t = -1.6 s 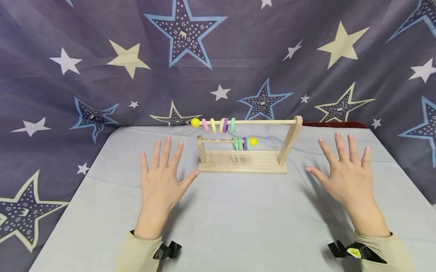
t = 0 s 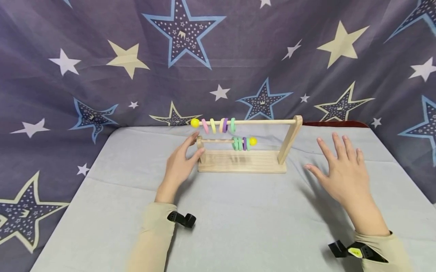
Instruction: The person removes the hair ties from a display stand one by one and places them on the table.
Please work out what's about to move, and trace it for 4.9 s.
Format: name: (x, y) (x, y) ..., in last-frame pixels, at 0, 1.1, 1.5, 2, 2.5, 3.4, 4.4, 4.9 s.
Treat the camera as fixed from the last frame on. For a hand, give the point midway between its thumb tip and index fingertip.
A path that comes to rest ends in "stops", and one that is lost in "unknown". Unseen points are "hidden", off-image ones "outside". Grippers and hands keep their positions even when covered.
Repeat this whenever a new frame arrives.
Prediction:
right hand: (307, 151) (294, 154) (272, 155) (256, 153) (247, 151) (243, 151) (250, 148) (253, 149)

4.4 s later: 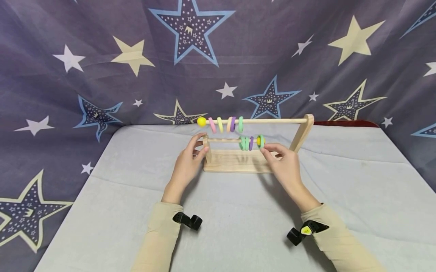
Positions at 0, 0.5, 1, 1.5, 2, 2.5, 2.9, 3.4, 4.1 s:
green hair tie: (262, 142) (265, 142) (267, 145) (266, 148) (265, 151) (260, 156) (250, 160) (237, 168) (221, 176)
right hand: (257, 148) (260, 149) (261, 152) (262, 154) (261, 156) (258, 162) (249, 167) (236, 173) (221, 178)

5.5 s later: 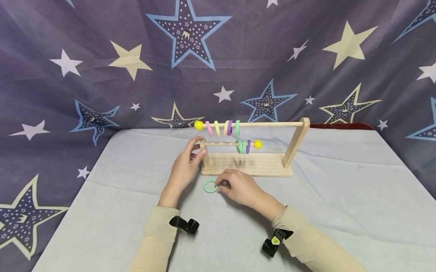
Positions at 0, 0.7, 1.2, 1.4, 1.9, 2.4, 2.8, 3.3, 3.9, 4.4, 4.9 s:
purple hair tie: (249, 147) (249, 147) (249, 147) (249, 147) (248, 147) (249, 148) (252, 146) (256, 146) (259, 145) (262, 147) (264, 152)
right hand: (213, 186) (238, 168) (247, 157) (247, 156) (243, 155) (244, 155) (248, 153) (251, 152) (255, 150) (257, 153) (258, 158)

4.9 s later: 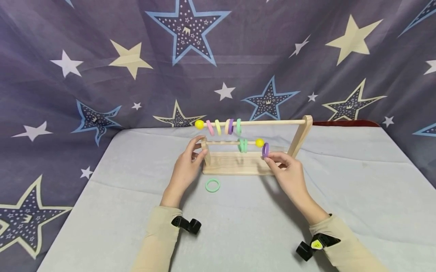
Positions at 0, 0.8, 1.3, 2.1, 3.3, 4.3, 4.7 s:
purple hair tie: (266, 150) (258, 157) (249, 161) (236, 172) (229, 184) stops
right hand: (260, 157) (256, 164) (247, 168) (234, 178) (230, 188) (231, 182) (236, 170)

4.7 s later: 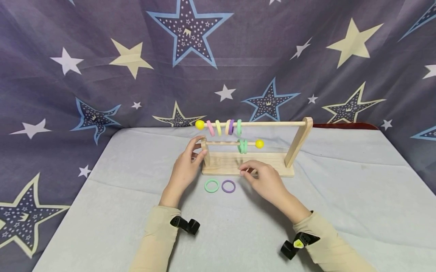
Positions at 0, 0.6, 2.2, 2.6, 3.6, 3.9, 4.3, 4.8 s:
green hair tie: (245, 147) (245, 147) (246, 147) (250, 147) (256, 146) (258, 146) (261, 146) (265, 147)
right hand: (235, 171) (244, 157) (242, 154) (245, 154) (250, 153) (253, 152) (256, 152) (258, 154)

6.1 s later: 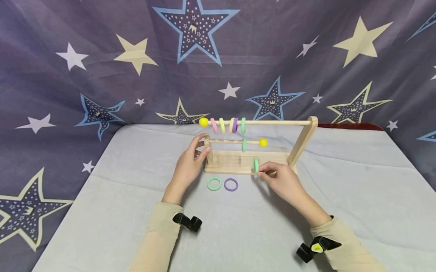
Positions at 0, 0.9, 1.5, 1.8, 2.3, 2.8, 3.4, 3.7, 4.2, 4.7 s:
green hair tie: (256, 165) (252, 176) (253, 182) (252, 183) stops
right hand: (253, 173) (252, 182) (253, 187) (252, 188) (251, 188) (251, 185) (248, 173) (247, 166) (243, 157) (239, 153)

